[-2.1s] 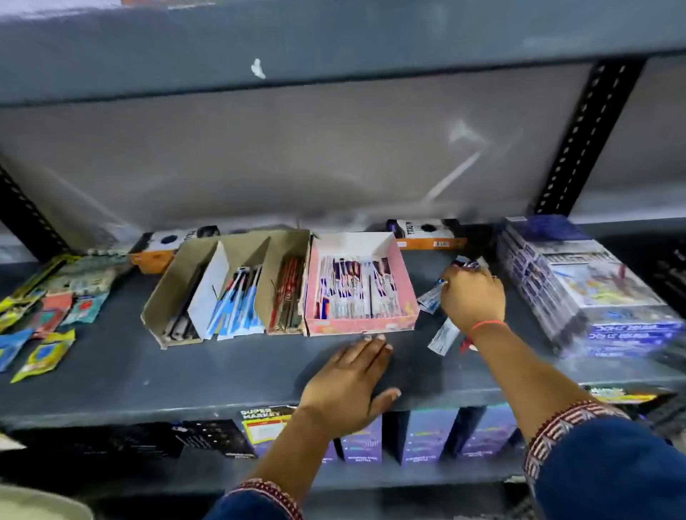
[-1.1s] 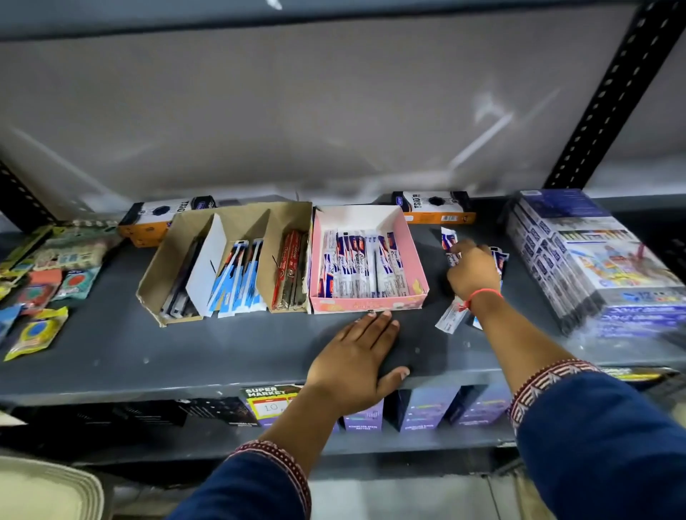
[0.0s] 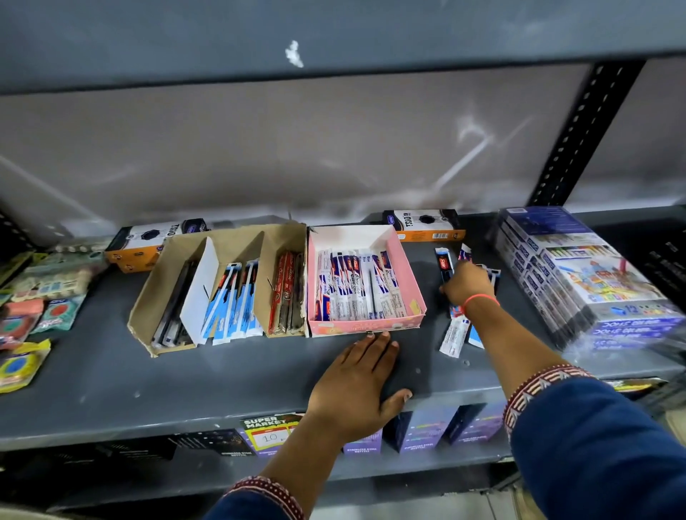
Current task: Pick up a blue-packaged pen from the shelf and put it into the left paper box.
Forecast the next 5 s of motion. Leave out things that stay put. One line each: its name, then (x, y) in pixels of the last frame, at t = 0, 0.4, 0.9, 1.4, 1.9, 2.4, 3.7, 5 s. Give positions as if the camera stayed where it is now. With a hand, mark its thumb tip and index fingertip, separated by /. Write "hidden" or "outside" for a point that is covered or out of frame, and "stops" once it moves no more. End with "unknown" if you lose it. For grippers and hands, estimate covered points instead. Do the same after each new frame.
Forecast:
blue-packaged pen: (448, 279) (442, 279) (441, 236) (396, 313) (398, 326) (263, 322) (236, 301) hidden
left hand: (408, 386)/(399, 333) (407, 386)/(398, 334) (408, 386)/(398, 334) (410, 385)/(399, 339) (392, 389)/(383, 344) (258, 394)/(251, 345) (237, 390)/(233, 343) (391, 370)/(388, 331)
right hand: (450, 287)/(459, 276) (435, 291)/(451, 291) (431, 253)/(435, 248) (382, 335)/(402, 342) (387, 353)/(414, 364) (258, 339)/(265, 341) (258, 257)/(262, 256) (495, 322)/(502, 321)

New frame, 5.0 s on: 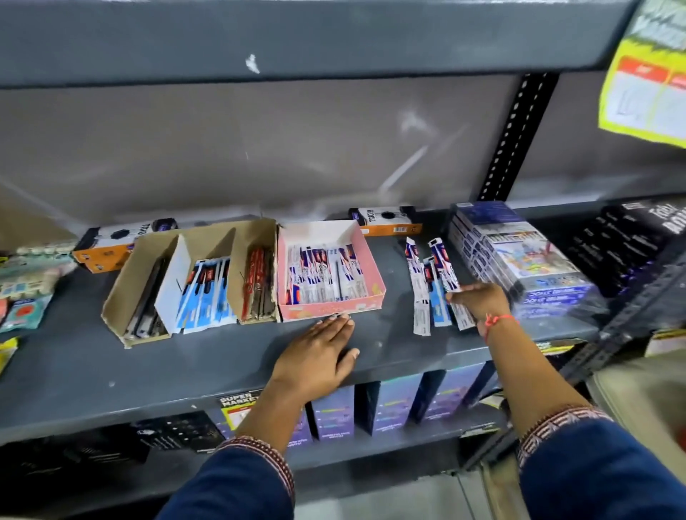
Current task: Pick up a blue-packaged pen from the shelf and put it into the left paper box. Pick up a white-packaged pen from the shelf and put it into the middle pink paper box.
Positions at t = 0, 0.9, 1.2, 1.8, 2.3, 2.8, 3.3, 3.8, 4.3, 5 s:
blue-packaged pen: (436, 293) (437, 295) (421, 277) (366, 288) (332, 289) (201, 281) (185, 294) (192, 294) hidden hidden
left hand: (355, 345)/(352, 312) (354, 345)/(351, 311) (336, 343)/(335, 313) (333, 346)/(331, 318) (311, 355)/(309, 324) (202, 363)/(197, 332) (201, 390)/(194, 357) (195, 362)/(194, 329) (303, 356)/(298, 323) (356, 339)/(355, 307)
right hand: (445, 300)/(452, 299) (437, 301)/(450, 289) (418, 297)/(428, 290) (359, 312)/(363, 304) (328, 312)/(329, 304) (209, 298)/(205, 279) (200, 288)/(199, 285) (210, 261)/(203, 253) (402, 276)/(403, 256) (418, 295)/(418, 289)

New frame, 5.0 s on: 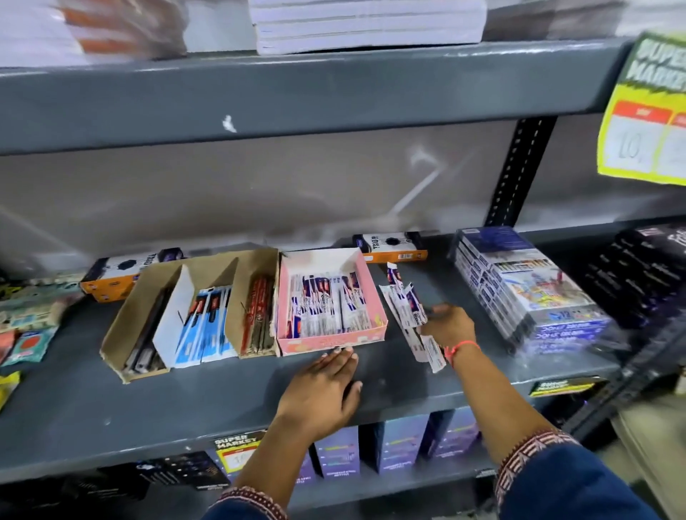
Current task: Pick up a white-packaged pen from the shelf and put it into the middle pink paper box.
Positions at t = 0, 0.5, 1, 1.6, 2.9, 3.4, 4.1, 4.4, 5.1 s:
white-packaged pen: (424, 328) (413, 293) (383, 281) (330, 303) hidden hidden hidden hidden hidden
white-packaged pen: (400, 298) (400, 298) (400, 298) (400, 298) (393, 251) (347, 302) (322, 288) (312, 305) hidden
left hand: (358, 376)/(357, 341) (359, 378)/(357, 342) (360, 378)/(358, 342) (362, 405)/(358, 372) (360, 378)/(359, 342) (337, 376)/(341, 346) (324, 405)/(320, 351) (319, 396)/(318, 350) (321, 399)/(319, 351)
right hand: (424, 327)/(424, 320) (412, 308)/(415, 297) (384, 296)/(383, 285) (329, 298)/(327, 300) (395, 293)/(398, 292) (347, 356)/(352, 357) (332, 319)/(331, 306) (325, 313)/(319, 310) (364, 290)/(355, 293)

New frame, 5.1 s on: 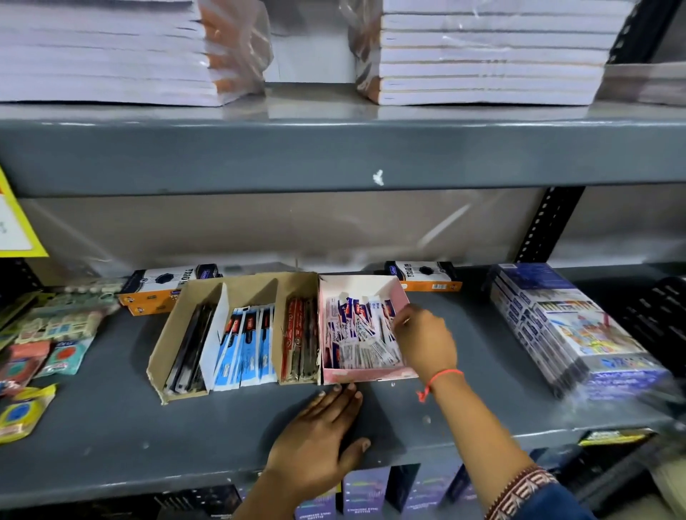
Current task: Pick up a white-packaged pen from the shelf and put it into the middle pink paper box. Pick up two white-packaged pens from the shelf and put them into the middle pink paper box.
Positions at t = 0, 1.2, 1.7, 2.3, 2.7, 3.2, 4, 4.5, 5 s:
white-packaged pen: hidden (430, 311) (411, 312) (400, 307) (396, 311) (380, 327) hidden hidden hidden
white-packaged pen: hidden hidden hidden hidden hidden hidden hidden (340, 323) (348, 308)
left hand: (368, 434)/(362, 383) (369, 464)/(360, 421) (369, 444)/(361, 411) (372, 459)/(363, 419) (372, 445)/(363, 401) (370, 438)/(365, 384) (369, 440)/(363, 388) (375, 460)/(366, 415) (377, 462)/(370, 422)
right hand: (411, 322)/(399, 324) (427, 337)/(428, 330) (406, 328)/(420, 331) (401, 338)/(416, 320) (396, 332)/(404, 317) (379, 335)/(374, 330) (346, 341)/(341, 343) (341, 323)/(347, 330) (368, 268)/(375, 277)

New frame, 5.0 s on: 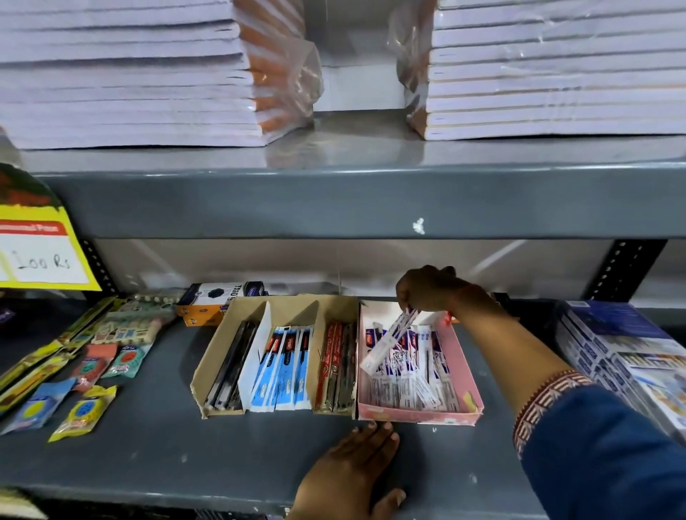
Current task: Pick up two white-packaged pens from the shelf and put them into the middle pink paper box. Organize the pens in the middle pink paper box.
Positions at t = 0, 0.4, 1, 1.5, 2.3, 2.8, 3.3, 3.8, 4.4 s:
white-packaged pen: (389, 340) (371, 351) hidden hidden hidden hidden hidden hidden hidden
left hand: outside/(406, 470) (397, 471)/(394, 465) (401, 480)/(387, 475) (398, 471)/(388, 406) outside/(409, 477) (408, 495)/(401, 474) (404, 486)/(395, 426) (404, 504)/(397, 476) (406, 483)/(398, 473)
right hand: (412, 299)/(419, 309) (377, 333)/(389, 342) (417, 366)/(418, 372) (384, 363)/(399, 365) (427, 348)/(420, 343) (406, 359)/(395, 348) (395, 366)/(394, 354) (404, 367)/(400, 345) (406, 365)/(397, 368)

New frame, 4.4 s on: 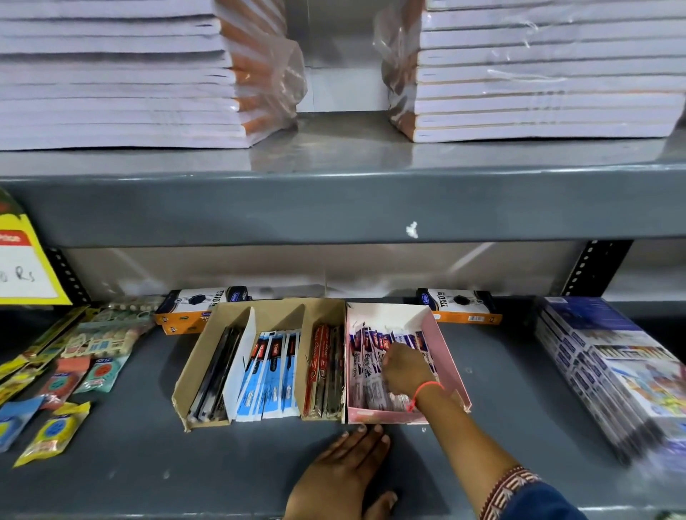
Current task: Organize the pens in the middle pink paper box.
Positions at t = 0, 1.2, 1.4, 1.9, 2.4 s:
left hand: (397, 486)/(389, 475) outside/(398, 467) outside/(397, 467) (402, 519)/(395, 460) outside/(397, 458)
right hand: (394, 366)/(385, 369) (410, 369)/(409, 361) (419, 353)/(413, 350) (419, 356)/(414, 349) (367, 381)/(373, 346)

